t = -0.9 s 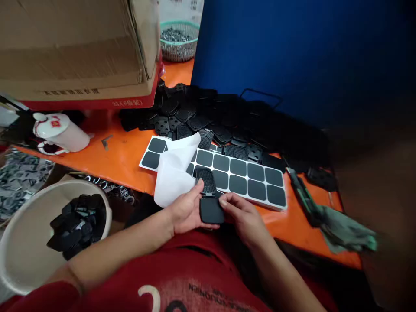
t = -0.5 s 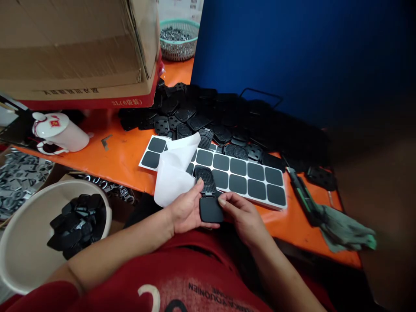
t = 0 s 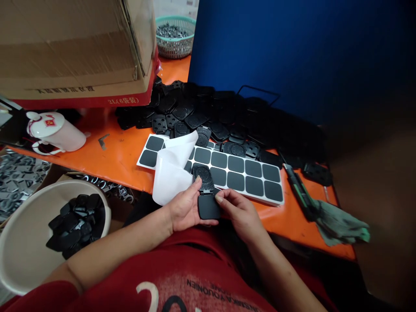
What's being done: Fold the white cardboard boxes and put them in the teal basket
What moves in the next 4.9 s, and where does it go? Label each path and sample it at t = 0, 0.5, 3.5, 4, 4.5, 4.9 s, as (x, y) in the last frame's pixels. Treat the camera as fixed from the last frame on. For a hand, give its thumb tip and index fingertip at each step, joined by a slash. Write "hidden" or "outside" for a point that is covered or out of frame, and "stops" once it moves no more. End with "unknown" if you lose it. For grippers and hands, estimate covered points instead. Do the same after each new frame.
white adhesive backing sheet: (172, 172) (172, 172) (172, 172) (184, 188) (189, 176) (185, 179)
left hand: (198, 176)/(220, 192) (200, 176)/(219, 192) (156, 223)/(157, 218) (178, 202)/(182, 210) (180, 189)/(184, 175) (182, 204)/(178, 188)

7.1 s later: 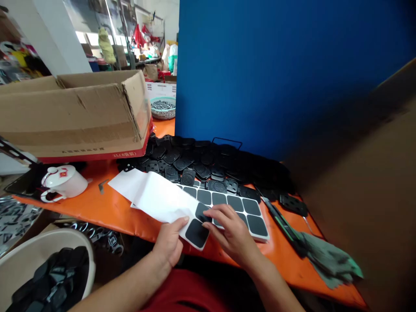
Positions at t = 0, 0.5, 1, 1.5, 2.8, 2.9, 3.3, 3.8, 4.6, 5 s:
black hinged plastic stand: hidden hidden hidden hidden (176, 217) (168, 215) (183, 213) (207, 224) (227, 209) (233, 205)
left hand: (188, 215)/(186, 207) (187, 206)/(207, 224) (205, 232)/(211, 246) (210, 238)/(213, 252) (182, 211)/(183, 205) (173, 207)/(177, 201) (181, 212)/(188, 216) (210, 227)/(207, 224) (188, 217)/(187, 226) (178, 223)/(180, 228)
right hand: (206, 222)/(202, 213) (231, 189)/(230, 187) (226, 183)/(231, 174) (224, 179)/(225, 171) unknown

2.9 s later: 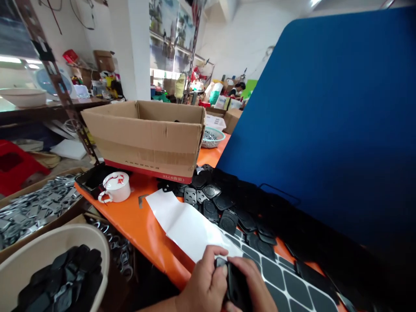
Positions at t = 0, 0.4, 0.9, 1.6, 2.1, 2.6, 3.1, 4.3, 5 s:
white adhesive backing sheet: (194, 234) (194, 234) (194, 234) (194, 234) (194, 234) (198, 243) (202, 243) (212, 249) (223, 253)
black hinged plastic stand: (234, 282) (250, 287) outside (295, 296) (305, 294) stops
black square adhesive pad: (274, 304) (274, 304) (274, 304) (274, 304) (274, 304) (274, 304) outside outside outside
left hand: (227, 264)/(227, 254) (232, 272)/(233, 278) outside (236, 281)/(229, 290) (217, 280)/(219, 289) (233, 284)/(231, 282) (238, 300)/(238, 275) (235, 289)/(238, 275) (236, 287)/(238, 271)
right hand: (227, 295)/(230, 258) (269, 276)/(248, 249) outside/(271, 287) (280, 299)/(290, 294) (253, 300)/(260, 275) outside/(246, 311) (250, 310)/(235, 298) outside outside

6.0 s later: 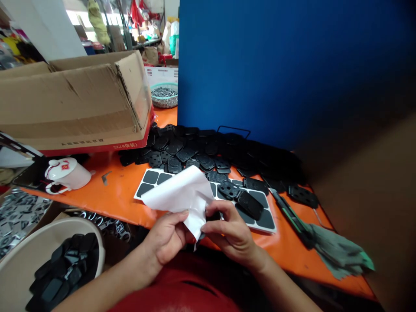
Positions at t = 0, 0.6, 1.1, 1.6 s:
white adhesive backing sheet: (182, 196) (154, 174) (171, 189) (171, 189)
black hinged plastic stand: (240, 198) (240, 198) (241, 195) (215, 213)
black square adhesive pad: (205, 231) (272, 195) (254, 187) (215, 201)
left hand: (192, 211)/(196, 201) (170, 190)/(170, 184) (208, 211)/(211, 222) (215, 215)/(207, 215)
right hand: (208, 229)/(201, 230) (260, 201)/(265, 185) (242, 205)/(260, 180) (227, 221)/(219, 203)

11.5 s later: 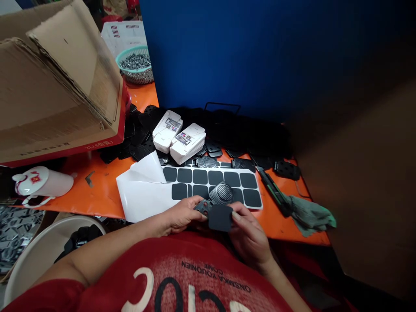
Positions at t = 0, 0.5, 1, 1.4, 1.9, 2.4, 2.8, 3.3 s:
black hinged plastic stand: (211, 203) (215, 202) (214, 195) stops
black square adhesive pad: (220, 218) (217, 214) (217, 213) (212, 210) stops
left hand: (209, 217)/(207, 204) (211, 214)/(213, 209) (197, 187)/(217, 203) stops
right hand: (235, 211)/(231, 214) (229, 211)/(228, 216) (226, 209)/(227, 214) (221, 206)/(222, 210) (221, 205)/(221, 209) stops

